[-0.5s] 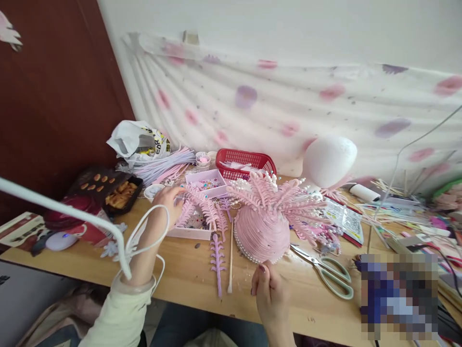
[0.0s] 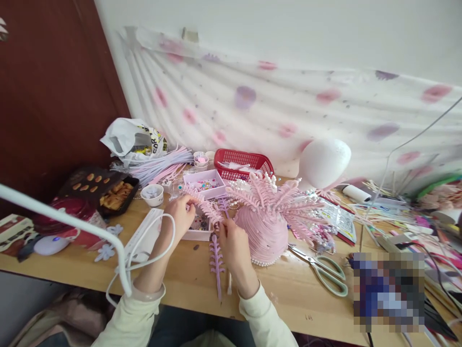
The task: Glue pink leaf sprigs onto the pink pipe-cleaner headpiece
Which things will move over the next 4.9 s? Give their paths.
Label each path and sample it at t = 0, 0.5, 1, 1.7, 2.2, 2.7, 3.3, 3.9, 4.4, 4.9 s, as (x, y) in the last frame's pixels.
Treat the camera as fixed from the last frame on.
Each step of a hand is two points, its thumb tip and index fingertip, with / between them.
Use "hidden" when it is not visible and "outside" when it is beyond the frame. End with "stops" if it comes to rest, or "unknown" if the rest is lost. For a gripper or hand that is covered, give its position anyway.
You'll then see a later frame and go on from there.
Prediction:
pink leaf sprig: (203, 205) (249, 228) (233, 225) (237, 224) (234, 229) (230, 228) (235, 228) (233, 233) (235, 239) (229, 227)
left hand: (190, 206)/(197, 202) (237, 241)/(235, 237) (251, 243)/(242, 245) (251, 247)/(238, 235) (254, 250)/(233, 239) (249, 244)/(241, 246) (244, 244)/(235, 249) (242, 243)/(240, 251) (244, 248)/(246, 257) (244, 237)/(236, 239)
right hand: (222, 224)/(219, 230) (260, 249)/(257, 262) (253, 256)/(246, 261) (258, 255)/(249, 258) (255, 258)/(248, 258) (254, 260)/(246, 260) (248, 253)/(246, 263) (244, 255)/(243, 263) (249, 256)/(251, 269) (262, 261)/(254, 269)

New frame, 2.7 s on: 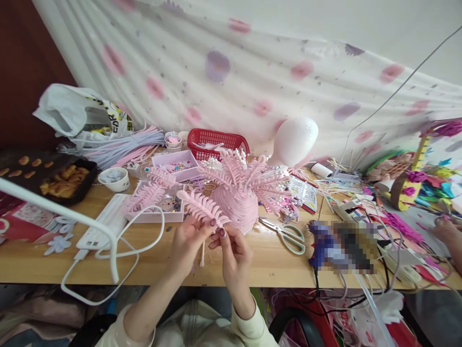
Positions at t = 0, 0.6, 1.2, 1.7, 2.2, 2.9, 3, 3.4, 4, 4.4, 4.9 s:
pink leaf sprig: (201, 206) (208, 206) (206, 211) (208, 216) (202, 206) (204, 219) (201, 225) (203, 225) (211, 218) (199, 215) (193, 219)
blue hot glue gun: (322, 242) (322, 242) (322, 242) (322, 242) (322, 242) (322, 242) (322, 242) (322, 242) (338, 247) (282, 263) (262, 253)
left hand: (215, 218)/(211, 221) (213, 219)/(205, 224) (212, 218)/(210, 226) (213, 223)/(215, 230) (214, 213)/(207, 216) (226, 221)/(216, 217) (224, 224)/(215, 223) (222, 222)/(213, 218) (224, 223)/(215, 218) (207, 216)/(201, 213) (198, 222)/(194, 214)
right hand: (222, 233)/(214, 233) (217, 227)/(216, 237) (213, 229)/(214, 237) (218, 230)/(221, 241) (228, 232)/(224, 240) (247, 246)/(249, 234) (237, 237)/(233, 226) (281, 244)/(273, 248) (323, 242)/(319, 249) (274, 269)/(259, 271) (254, 257)/(251, 272)

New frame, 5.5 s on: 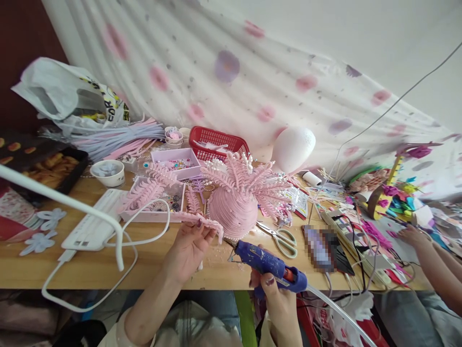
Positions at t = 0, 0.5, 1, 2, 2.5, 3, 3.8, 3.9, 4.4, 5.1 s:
pink leaf sprig: (198, 220) (201, 221) (202, 223) (203, 225) (214, 224) (216, 225) (211, 181) (214, 179) (219, 180) (220, 180)
blue hot glue gun: (267, 264) (266, 262) (267, 262) (267, 272) (301, 255) (315, 243) stops
left hand: (204, 222)/(199, 217) (206, 222)/(200, 220) (212, 223)/(204, 221) (212, 224)/(203, 223) (223, 227)/(212, 223) (223, 229)/(215, 226) (216, 185)/(212, 184) (217, 184)/(214, 183) (221, 185)/(221, 182) (222, 185)/(220, 184)
right hand: (260, 270)/(250, 273) (260, 268)/(250, 271) (258, 267)/(252, 275) (261, 281)/(247, 283) (297, 251)/(286, 256) (307, 241)/(308, 245) (263, 222)/(261, 218) (260, 216)/(259, 212) (243, 215)/(244, 206) (244, 214)/(245, 206)

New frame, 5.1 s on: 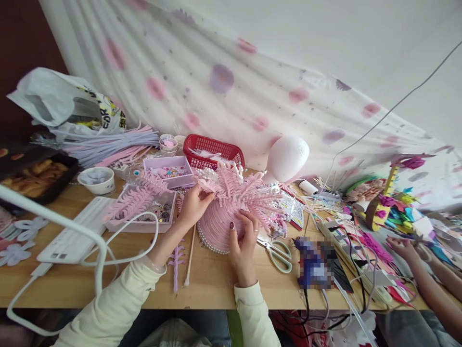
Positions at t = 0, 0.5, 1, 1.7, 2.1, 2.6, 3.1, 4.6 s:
thin wooden stick: (191, 252) (191, 252) (191, 252) (191, 252) (191, 252) (191, 252) (191, 252) (279, 234)
pink leaf sprig: (212, 189) (206, 191) (208, 190) (202, 192) (200, 192) (204, 190) (207, 187) (210, 186)
left hand: (214, 194)/(212, 193) (208, 197)/(205, 196) (211, 196)/(205, 196) (212, 198)/(204, 200) (212, 199)/(206, 203) (213, 198)/(207, 203) (213, 197)/(207, 198) (211, 197)/(207, 198)
right hand: (234, 225)/(235, 217) (234, 225)/(235, 216) (234, 224)/(235, 217) (234, 223)/(235, 217) (234, 225)/(235, 218) (234, 225)/(235, 218) (227, 242)/(226, 240) (251, 214)/(248, 220)

